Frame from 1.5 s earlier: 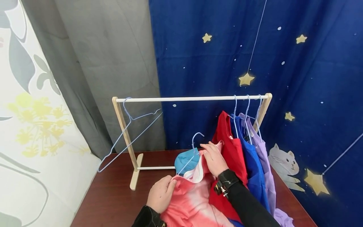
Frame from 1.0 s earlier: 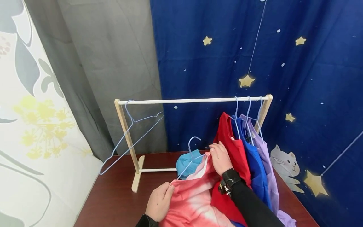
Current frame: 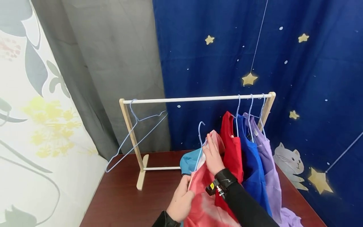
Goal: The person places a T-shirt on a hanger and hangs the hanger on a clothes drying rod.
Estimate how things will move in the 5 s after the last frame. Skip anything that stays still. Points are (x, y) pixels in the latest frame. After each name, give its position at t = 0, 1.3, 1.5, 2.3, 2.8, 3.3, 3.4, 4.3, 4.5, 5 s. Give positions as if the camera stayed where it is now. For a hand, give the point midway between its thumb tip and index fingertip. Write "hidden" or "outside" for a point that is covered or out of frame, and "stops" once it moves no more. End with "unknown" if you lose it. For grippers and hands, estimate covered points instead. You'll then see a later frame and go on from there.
pink tie-dye T-shirt: (203, 199) (219, 193) (222, 193) (222, 178) (210, 153) stops
light blue wire hanger: (201, 149) (221, 122) stops
left hand: (197, 186) (222, 153) (223, 152) (217, 159) (189, 168) (162, 166) (155, 164) (130, 153) (135, 154) (136, 158)
right hand: (209, 140) (223, 121) (225, 123) (232, 137) (205, 152) (188, 168) (192, 169) (202, 177) stops

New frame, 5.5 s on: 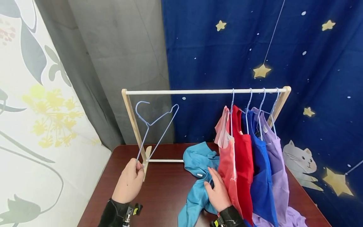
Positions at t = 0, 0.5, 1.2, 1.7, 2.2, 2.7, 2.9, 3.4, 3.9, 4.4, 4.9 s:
teal T-shirt: (199, 178) (199, 178) (199, 178) (195, 192) (198, 192) (199, 189) (200, 190) (200, 191) stops
light blue wire hanger: (150, 131) (161, 145) (170, 151) (171, 152) (172, 153) (173, 154) (172, 155) (174, 160) (178, 161) (183, 161) (187, 157)
left hand: (144, 169) (152, 181) (160, 185) (161, 187) (162, 187) (159, 189) (158, 191) (156, 195) (159, 195) (165, 193) (169, 191)
right hand: (210, 174) (210, 177) (194, 165) (191, 172) (198, 155) (210, 142) (212, 143) (215, 141) (215, 141) (208, 145) (206, 143)

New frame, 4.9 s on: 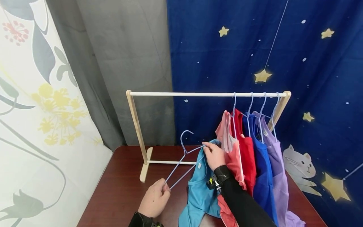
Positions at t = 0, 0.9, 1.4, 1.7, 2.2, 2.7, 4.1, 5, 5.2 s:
teal T-shirt: (200, 187) (198, 188) (198, 189) (198, 189) (199, 189) (199, 190) (194, 193) (193, 197) (194, 197)
light blue wire hanger: (187, 158) (190, 156) (192, 157) (194, 159) (198, 161) (201, 161) (203, 159) (201, 164) (200, 164)
left hand: (168, 190) (176, 188) (180, 189) (185, 189) (184, 185) (187, 193) (173, 193) (183, 183) (184, 187)
right hand: (207, 144) (196, 148) (195, 151) (197, 152) (200, 152) (203, 153) (206, 152) (203, 156) (202, 156)

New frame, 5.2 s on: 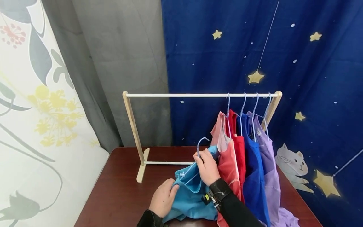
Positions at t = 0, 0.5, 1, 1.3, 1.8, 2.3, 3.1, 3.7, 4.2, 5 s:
teal T-shirt: (190, 195) (189, 194) (190, 194) (189, 193) (190, 194) (191, 193) (194, 187) (195, 175) (200, 163) (207, 150)
light blue wire hanger: (196, 163) (195, 161) (194, 163) (194, 163) (192, 166) (191, 168) (195, 152) (199, 135) (205, 123) (209, 118)
left hand: (181, 186) (176, 187) (174, 190) (174, 190) (173, 194) (172, 197) (189, 192) (196, 174) (204, 162) (212, 149)
right hand: (198, 156) (199, 154) (204, 153) (206, 153) (210, 152) (211, 153) (206, 151) (204, 138) (210, 125) (214, 118)

